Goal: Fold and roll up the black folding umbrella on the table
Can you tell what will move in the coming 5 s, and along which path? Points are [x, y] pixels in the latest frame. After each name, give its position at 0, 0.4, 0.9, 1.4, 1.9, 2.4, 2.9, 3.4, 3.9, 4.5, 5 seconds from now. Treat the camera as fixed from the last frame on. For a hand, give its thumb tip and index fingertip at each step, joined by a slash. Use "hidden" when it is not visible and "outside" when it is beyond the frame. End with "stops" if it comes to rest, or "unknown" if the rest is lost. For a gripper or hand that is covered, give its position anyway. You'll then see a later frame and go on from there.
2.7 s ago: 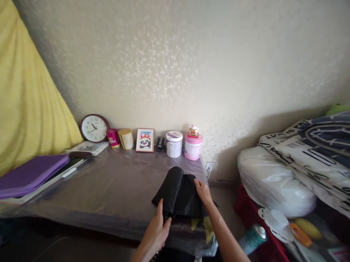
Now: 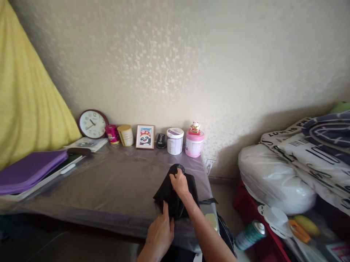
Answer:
left hand: [170, 218]/[165, 202] [170, 217]/[163, 202] [170, 218]/[167, 200] [170, 217]/[163, 198] [169, 217]/[162, 199] [169, 213]/[160, 198] [169, 212]/[160, 198] [169, 213]/[161, 199] [168, 215]/[160, 202] [167, 215]/[161, 195] [167, 215]/[161, 199]
right hand: [173, 175]/[176, 169] [168, 178]/[172, 171] [167, 189]/[163, 186] [170, 177]/[166, 177] [185, 166]/[183, 165] [195, 179]/[193, 182] [192, 176]/[191, 183] [181, 169]/[179, 171] [170, 172]/[172, 170] [164, 179]/[166, 173] [168, 194]/[163, 191]

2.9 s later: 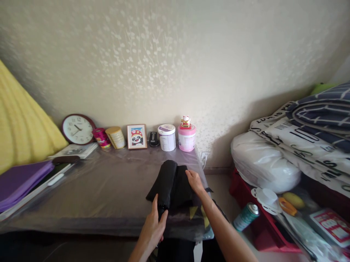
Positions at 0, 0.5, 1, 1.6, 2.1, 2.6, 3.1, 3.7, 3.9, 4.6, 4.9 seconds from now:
right hand: [186, 170]/[186, 177] [174, 164]/[173, 167] [164, 168]/[166, 166] [158, 176]/[160, 170] [162, 191]/[157, 188] [170, 163]/[168, 160] [190, 175]/[186, 174] [179, 174]/[178, 174] [173, 171]/[173, 170] [160, 174]/[162, 171] [157, 177]/[157, 175]

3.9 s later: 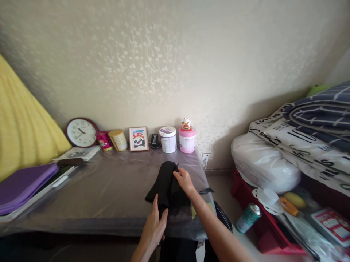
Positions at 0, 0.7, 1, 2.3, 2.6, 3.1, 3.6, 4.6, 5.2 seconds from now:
right hand: [174, 172]/[174, 170] [162, 174]/[164, 172] [159, 178]/[159, 176] [163, 168]/[160, 166] [177, 164]/[176, 161] [181, 173]/[179, 171] [171, 174]/[172, 169] [161, 187]/[157, 180] [163, 193]/[158, 187]

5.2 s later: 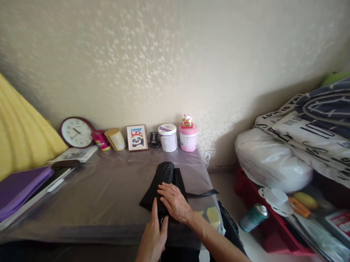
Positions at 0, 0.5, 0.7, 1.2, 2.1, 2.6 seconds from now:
right hand: [163, 199]/[157, 192] [160, 170]/[156, 169] [170, 163]/[168, 160] [177, 173]/[176, 172] [171, 175]/[168, 171] [170, 173]/[170, 170]

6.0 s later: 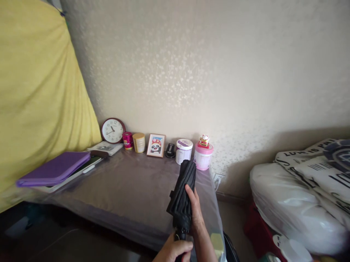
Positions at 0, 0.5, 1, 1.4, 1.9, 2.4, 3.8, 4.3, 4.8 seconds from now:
black folding umbrella: [183, 198] [183, 198] [182, 201] [182, 203] [181, 204] [182, 207] [181, 205] [178, 205] [178, 205]
left hand: [190, 240]/[188, 254] [182, 234]/[178, 221] [185, 238]/[177, 213] [185, 240]/[185, 224] [178, 242]/[168, 215] [186, 245]/[186, 259] [182, 237]/[172, 209] [164, 232]/[169, 204] [163, 232]/[165, 204]
right hand: [190, 186]/[185, 183] [184, 186]/[186, 184] [182, 188]/[186, 184] [185, 189]/[184, 187] [180, 192]/[184, 188] [186, 191]/[181, 193] [183, 193]/[183, 192] [182, 198]/[186, 190] [185, 203]/[182, 203]

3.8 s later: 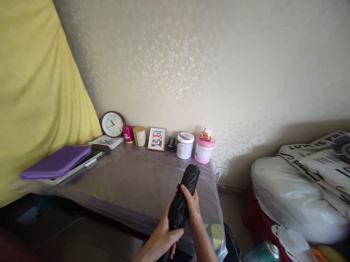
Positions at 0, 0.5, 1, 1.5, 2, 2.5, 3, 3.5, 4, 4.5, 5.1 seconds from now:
black folding umbrella: [183, 198] [179, 198] [179, 198] [179, 197] [178, 198] [178, 197] stops
left hand: [184, 228]/[174, 201] [166, 222]/[170, 196] [165, 222]/[167, 196] [164, 223]/[168, 197] [164, 224]/[168, 197] [163, 224]/[165, 198] [164, 224]/[166, 198] [161, 223]/[166, 198] [159, 227]/[167, 201] [159, 229]/[167, 200] [160, 225]/[166, 199]
right hand: [184, 186]/[185, 185] [183, 191]/[187, 183] [186, 196]/[184, 195] [185, 199]/[183, 200] [181, 195]/[181, 196] [184, 192]/[181, 191] [189, 195]/[188, 195] [189, 196]/[187, 196] [182, 192]/[180, 190] [174, 192]/[174, 190] [174, 191]/[174, 191]

